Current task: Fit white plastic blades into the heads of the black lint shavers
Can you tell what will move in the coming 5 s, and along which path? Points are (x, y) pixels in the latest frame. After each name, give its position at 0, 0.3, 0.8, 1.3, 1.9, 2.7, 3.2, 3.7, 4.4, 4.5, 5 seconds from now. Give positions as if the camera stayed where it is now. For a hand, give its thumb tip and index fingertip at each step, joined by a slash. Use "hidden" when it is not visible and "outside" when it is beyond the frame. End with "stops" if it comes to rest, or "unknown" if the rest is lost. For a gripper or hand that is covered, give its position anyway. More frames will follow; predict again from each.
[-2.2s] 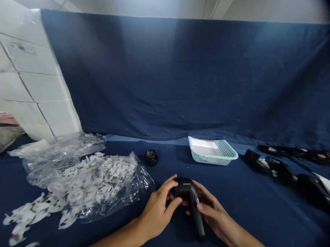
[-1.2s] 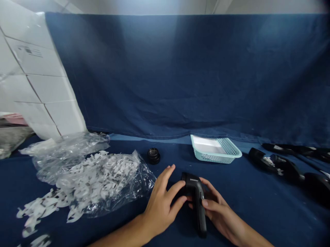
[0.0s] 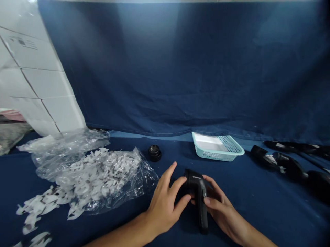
black lint shaver: (199, 194) (195, 197) (192, 200) (201, 191) (202, 193) (197, 197) (195, 197) stops
left hand: (185, 195)/(187, 178) (189, 199)/(192, 183) (186, 192)/(187, 181) (184, 189)/(182, 170) (189, 197)/(182, 172) (185, 197)/(181, 167) (184, 198)/(182, 172) (183, 199)/(182, 174) (183, 195)/(181, 174) (184, 198)/(182, 175) (188, 212)/(185, 175)
right hand: (205, 197)/(202, 177) (199, 202)/(199, 179) (198, 197)/(199, 181) (206, 194)/(200, 179) (209, 185)/(194, 194) (208, 208)/(194, 182) (206, 218)/(194, 181) (203, 228)/(194, 182) (199, 230)/(193, 184) (199, 229)/(193, 184) (199, 220)/(195, 181)

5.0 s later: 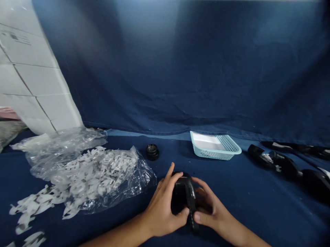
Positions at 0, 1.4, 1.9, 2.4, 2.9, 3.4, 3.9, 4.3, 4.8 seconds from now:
black lint shaver: (189, 196) (188, 193) (186, 194) (185, 194) (186, 194) (190, 190) (190, 189) (189, 190) (188, 192)
left hand: (185, 211)/(182, 175) (185, 213)/(185, 182) (180, 199)/(174, 169) (178, 191)/(172, 168) (182, 214)/(180, 175) (182, 222)/(188, 185) (184, 212)/(186, 187) (183, 206)/(182, 187) (181, 197)/(178, 182)
right hand: (195, 219)/(192, 180) (195, 217)/(193, 179) (189, 216)/(191, 182) (189, 218)/(191, 183) (193, 212)/(194, 178) (195, 204)/(195, 176) (196, 205)/(196, 176) (195, 208)/(197, 176) (195, 212)/(195, 177)

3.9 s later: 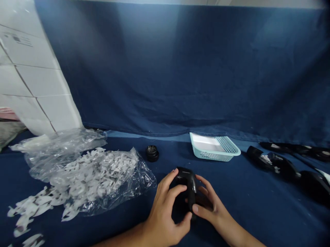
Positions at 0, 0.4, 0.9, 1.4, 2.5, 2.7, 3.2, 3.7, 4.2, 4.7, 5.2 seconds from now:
black lint shaver: (190, 190) (189, 191) (188, 193) (187, 194) (192, 187) (191, 189) (192, 189) (195, 184) (195, 184) (193, 191) (193, 189)
left hand: (184, 213)/(186, 188) (183, 207)/(182, 188) (181, 199)/(178, 184) (175, 193)/(183, 191) (190, 217)/(194, 206) (187, 210)/(191, 194) (187, 209)/(192, 184) (191, 225)/(201, 199) (189, 221)/(199, 204) (187, 207)/(191, 183) (187, 209)/(192, 187)
right hand: (196, 206)/(196, 177) (195, 209)/(196, 177) (195, 213)/(195, 178) (195, 215)/(195, 178) (197, 201)/(197, 175) (197, 205)/(196, 176) (197, 204)/(196, 176) (202, 191)/(200, 174) (201, 192)/(198, 175) (198, 203)/(194, 177) (199, 199)/(197, 176)

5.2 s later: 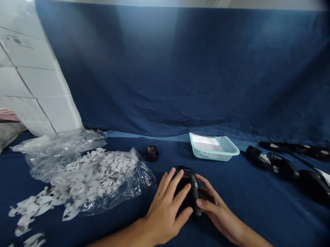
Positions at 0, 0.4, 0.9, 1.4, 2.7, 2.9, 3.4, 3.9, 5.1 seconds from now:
black lint shaver: (192, 189) (194, 184) (194, 184) (192, 192) (193, 185) (193, 185) (192, 189) (194, 201) (196, 203)
left hand: (186, 208)/(191, 186) (191, 226)/(197, 209) (190, 224)/(198, 209) (186, 207)/(191, 185) (190, 228)/(196, 215) (191, 231)/(199, 217) (180, 197)/(182, 180) (184, 201)/(182, 173) (189, 208)/(185, 176)
right hand: (198, 198)/(196, 176) (200, 192)/(198, 175) (200, 193)/(198, 175) (198, 203)/(195, 177) (200, 194)/(198, 175) (200, 193)/(198, 175) (198, 200)/(196, 176) (200, 205)/(193, 180) (204, 199)/(193, 179)

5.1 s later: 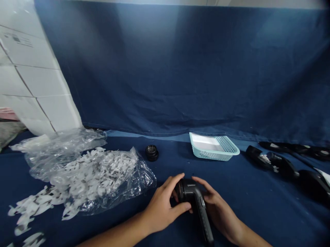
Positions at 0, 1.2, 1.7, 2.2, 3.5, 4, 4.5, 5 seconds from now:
black lint shaver: (196, 202) (198, 231) (198, 235) (197, 233) (197, 234) (199, 235) (200, 241) (199, 222)
left hand: (189, 207)/(185, 175) outside/(205, 221) outside/(209, 235) outside/(208, 233) outside/(209, 230) outside/(203, 217) outside/(210, 236) (203, 236)/(192, 193)
right hand: (204, 198)/(193, 179) (198, 220)/(188, 224) unknown

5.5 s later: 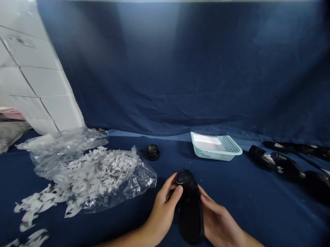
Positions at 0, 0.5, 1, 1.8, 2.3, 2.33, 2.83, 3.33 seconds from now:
black lint shaver: (190, 204) (190, 196) (189, 194) (191, 191) (191, 188) (191, 188) (193, 194) (196, 203)
left hand: (181, 186)/(179, 174) (198, 225)/(190, 178) (195, 218)/(192, 181) (192, 209)/(190, 180) (190, 202)/(188, 178) (190, 202)/(189, 178) (194, 215)/(187, 179) (191, 205)/(184, 177)
right hand: (201, 196)/(189, 183) (201, 200)/(200, 179) (202, 196)/(198, 177) (198, 203)/(200, 177) (199, 198)/(201, 179) (199, 197)/(201, 179) (198, 204)/(202, 180) (206, 196)/(200, 178)

